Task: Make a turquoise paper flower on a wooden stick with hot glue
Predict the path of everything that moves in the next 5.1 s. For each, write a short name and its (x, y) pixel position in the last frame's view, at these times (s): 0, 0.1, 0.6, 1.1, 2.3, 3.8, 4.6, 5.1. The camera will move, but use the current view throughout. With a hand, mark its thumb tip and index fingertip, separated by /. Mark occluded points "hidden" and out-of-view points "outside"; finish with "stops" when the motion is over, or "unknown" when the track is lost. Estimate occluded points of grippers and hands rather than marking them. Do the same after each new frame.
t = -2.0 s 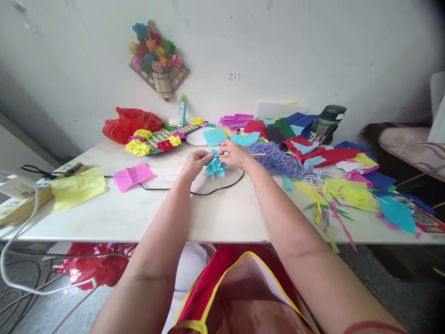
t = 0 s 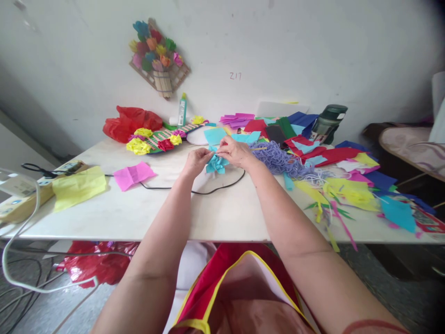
left hand: (217, 152)/(210, 159) (218, 152)/(211, 158) (217, 151)/(211, 160) (217, 152)/(209, 159) (212, 160)/(212, 159) (209, 159)/(211, 155) (209, 159)/(211, 151) (212, 157)/(211, 156)

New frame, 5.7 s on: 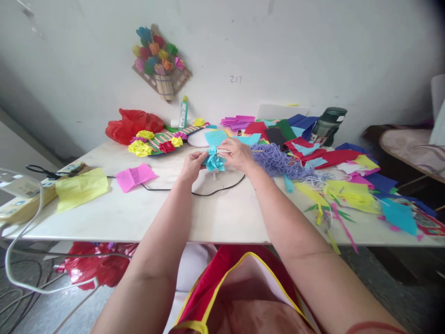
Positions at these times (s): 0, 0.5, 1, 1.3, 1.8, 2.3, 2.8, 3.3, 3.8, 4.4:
thin wooden stick: (229, 151) (223, 148) stops
white hot glue gun: (216, 173) (216, 173) (218, 165) (218, 165) (229, 157) (235, 147) (232, 149) stops
left hand: (211, 151)/(209, 157) (207, 146)/(205, 154) (205, 147)/(204, 154) (204, 146)/(203, 154) (200, 145)/(200, 154) (201, 147)/(201, 155) (206, 149)/(206, 158) stops
right hand: (221, 152)/(216, 149) (223, 155)/(223, 157) (224, 170)/(221, 159) (222, 169)/(223, 160) (235, 163)/(233, 161) (239, 160)/(237, 158) (231, 160)/(233, 159) (231, 161)/(231, 159) (229, 161)/(228, 157) (228, 161)/(228, 156)

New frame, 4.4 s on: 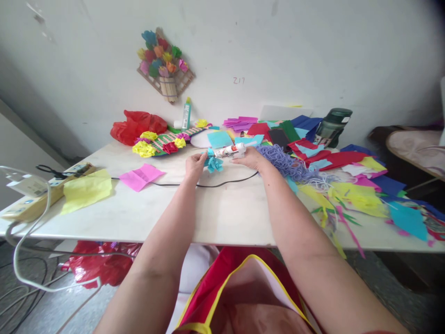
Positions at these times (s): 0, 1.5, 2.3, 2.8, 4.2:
turquoise paper flower: (213, 163) (201, 153) (211, 157) (213, 160) (216, 165)
thin wooden stick: (222, 148) (213, 139) (223, 148) (226, 153) (238, 162)
white hot glue gun: (234, 150) (225, 163) (221, 166) (219, 172) (219, 172)
left hand: (209, 151)/(209, 159) (192, 143)/(195, 153) (208, 148)/(205, 156) (211, 151)/(208, 157) (220, 166)/(215, 157)
right hand: (231, 162)/(230, 157) (232, 168)/(224, 160) (229, 169)/(222, 162) (225, 154)/(224, 152) (220, 159)/(216, 158)

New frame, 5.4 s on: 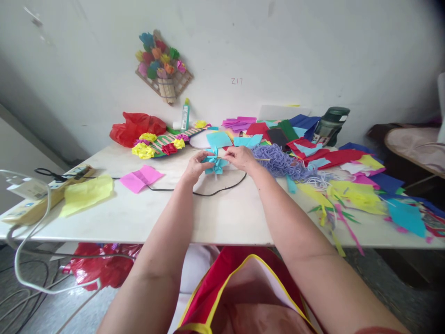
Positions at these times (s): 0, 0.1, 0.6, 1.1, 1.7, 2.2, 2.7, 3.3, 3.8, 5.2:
thin wooden stick: (240, 159) (240, 159) (239, 160) (240, 161) (242, 162) (244, 160) (244, 157) (245, 156) (245, 156) (232, 149)

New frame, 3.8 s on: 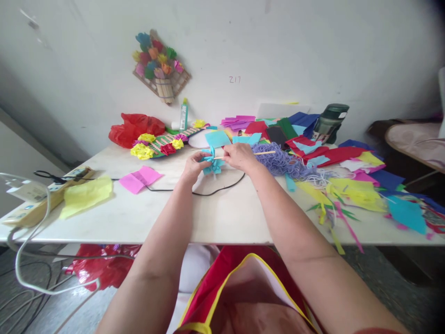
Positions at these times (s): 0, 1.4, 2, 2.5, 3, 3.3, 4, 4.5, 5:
thin wooden stick: (243, 155) (230, 148) (231, 149) (229, 150) (228, 150) stops
left hand: (213, 163)/(210, 156) (209, 159)/(204, 154) (212, 161)/(209, 155) (207, 154)/(208, 156) (211, 157)/(210, 160) (212, 158)/(212, 162) (213, 159)/(214, 162) (215, 159)/(212, 152) (218, 160)/(210, 163)

